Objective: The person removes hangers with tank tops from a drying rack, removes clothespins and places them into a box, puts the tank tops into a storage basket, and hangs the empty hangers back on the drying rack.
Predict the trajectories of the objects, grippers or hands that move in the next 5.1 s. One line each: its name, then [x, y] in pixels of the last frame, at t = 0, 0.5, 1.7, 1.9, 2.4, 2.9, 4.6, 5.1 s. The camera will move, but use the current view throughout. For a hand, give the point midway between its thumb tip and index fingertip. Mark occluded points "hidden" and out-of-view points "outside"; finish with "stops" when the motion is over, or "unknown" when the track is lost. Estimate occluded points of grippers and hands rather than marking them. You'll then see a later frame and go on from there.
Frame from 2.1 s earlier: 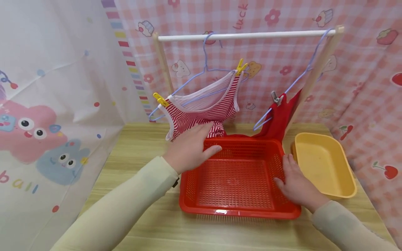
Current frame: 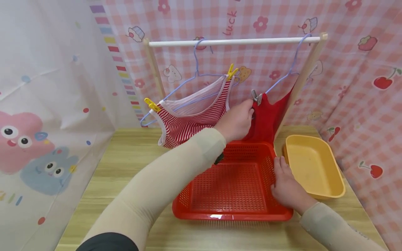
blue wire hanger: [288, 75] [278, 66] [246, 84] [238, 91] [226, 110] [221, 119] [221, 116] [219, 113]
red tank top: [267, 121] [262, 115] [240, 125] [237, 128] [232, 137] [227, 144] stops
gray clothespin: [256, 98] [243, 91] [200, 110] [191, 117] [180, 136] [176, 144] stops
gray clothespin: hidden [305, 59] [282, 78] [281, 85] [273, 102] [267, 112] [268, 107] [269, 103]
left hand: [251, 110] [239, 103] [199, 118] [193, 124] [184, 140] [180, 148] [182, 146] [181, 144]
right hand: [268, 169] [269, 169] [268, 169] [268, 170] [268, 169] [267, 166] [246, 141] [251, 137]

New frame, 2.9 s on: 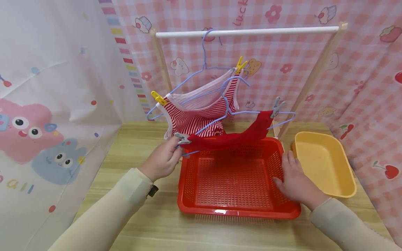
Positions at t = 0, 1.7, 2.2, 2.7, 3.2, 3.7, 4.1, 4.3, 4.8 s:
blue wire hanger: [229, 114] [229, 111] [227, 108] [224, 104] [220, 99] [224, 107] [223, 109] [224, 112] [225, 113]
red tank top: [234, 140] [233, 140] [235, 138] [236, 136] [236, 139] [231, 144] [230, 145] [230, 146] [230, 148]
gray clothespin: [183, 139] [184, 137] [183, 136] [180, 134] [177, 131] [179, 135] [179, 136] stops
gray clothespin: [277, 107] [279, 103] [280, 98] [278, 94] [277, 89] [275, 100] [269, 103] [270, 106] [270, 107]
left hand: [186, 143] [188, 141] [187, 139] [186, 138] [184, 134] [184, 138] [185, 138] stops
right hand: [274, 164] [253, 137] [259, 133] [262, 131] [262, 135] [251, 145] stops

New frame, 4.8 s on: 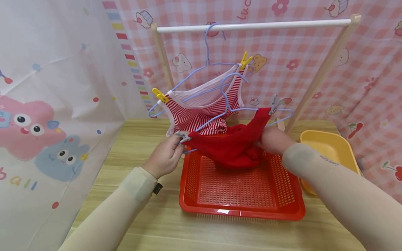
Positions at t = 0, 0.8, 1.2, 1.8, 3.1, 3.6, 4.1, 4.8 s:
blue wire hanger: [229, 112] [223, 105] [222, 106] [225, 113] [223, 114] [222, 113] [222, 112] [226, 119]
red tank top: [233, 147] [233, 146] [236, 150] [237, 161] [234, 164] [234, 163] [233, 161] [237, 170]
gray clothespin: [275, 105] [271, 96] [272, 96] [278, 110] [269, 108] [270, 107] [274, 109] [280, 120]
right hand: [255, 142] [257, 139] [257, 142] [254, 162] unknown

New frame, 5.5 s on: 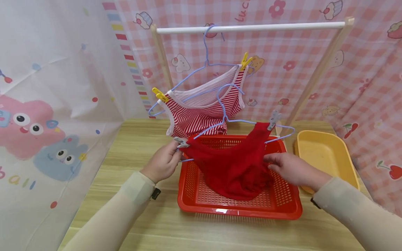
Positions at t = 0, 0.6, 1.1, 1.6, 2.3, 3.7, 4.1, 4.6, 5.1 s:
blue wire hanger: [226, 121] [228, 127] [230, 133] [234, 139] [232, 141] stops
gray clothespin: [182, 143] [184, 146] [186, 149] [189, 153] stops
gray clothespin: [274, 120] [274, 126] [275, 130] [275, 139] [273, 142] [275, 145] stops
left hand: [186, 146] [186, 150] [188, 152] [191, 155] [191, 159] stops
right hand: [260, 163] [270, 144] [271, 129] [267, 139] [266, 146] [267, 149] stops

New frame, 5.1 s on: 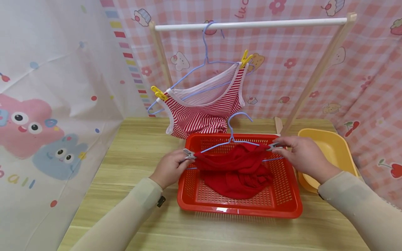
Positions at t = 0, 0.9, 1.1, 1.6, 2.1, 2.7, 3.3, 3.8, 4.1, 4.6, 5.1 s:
gray clothespin: [274, 146] [276, 147] [276, 146] [276, 146] [276, 146] [280, 146] [291, 137] [304, 135] [311, 140] [316, 151] [312, 161]
right hand: [268, 149] [269, 149] [269, 149] [270, 149] [270, 149] [274, 148] [285, 139] [295, 138] [300, 143] [307, 152] [306, 159]

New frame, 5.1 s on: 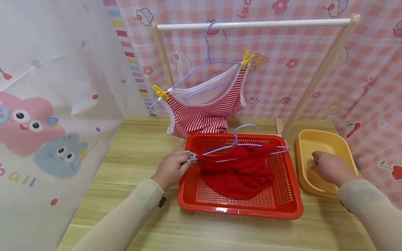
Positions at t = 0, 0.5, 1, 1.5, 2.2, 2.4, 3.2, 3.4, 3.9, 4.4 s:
red tank top: [237, 173] [237, 173] [238, 173] [236, 172] [229, 181] [227, 188] [248, 159] stops
gray clothespin: [313, 162] [310, 162] [308, 167] stops
right hand: [307, 160] [304, 163] [303, 162] [299, 151] [219, 160] [204, 159] [189, 156] [188, 157] [188, 158] [189, 160]

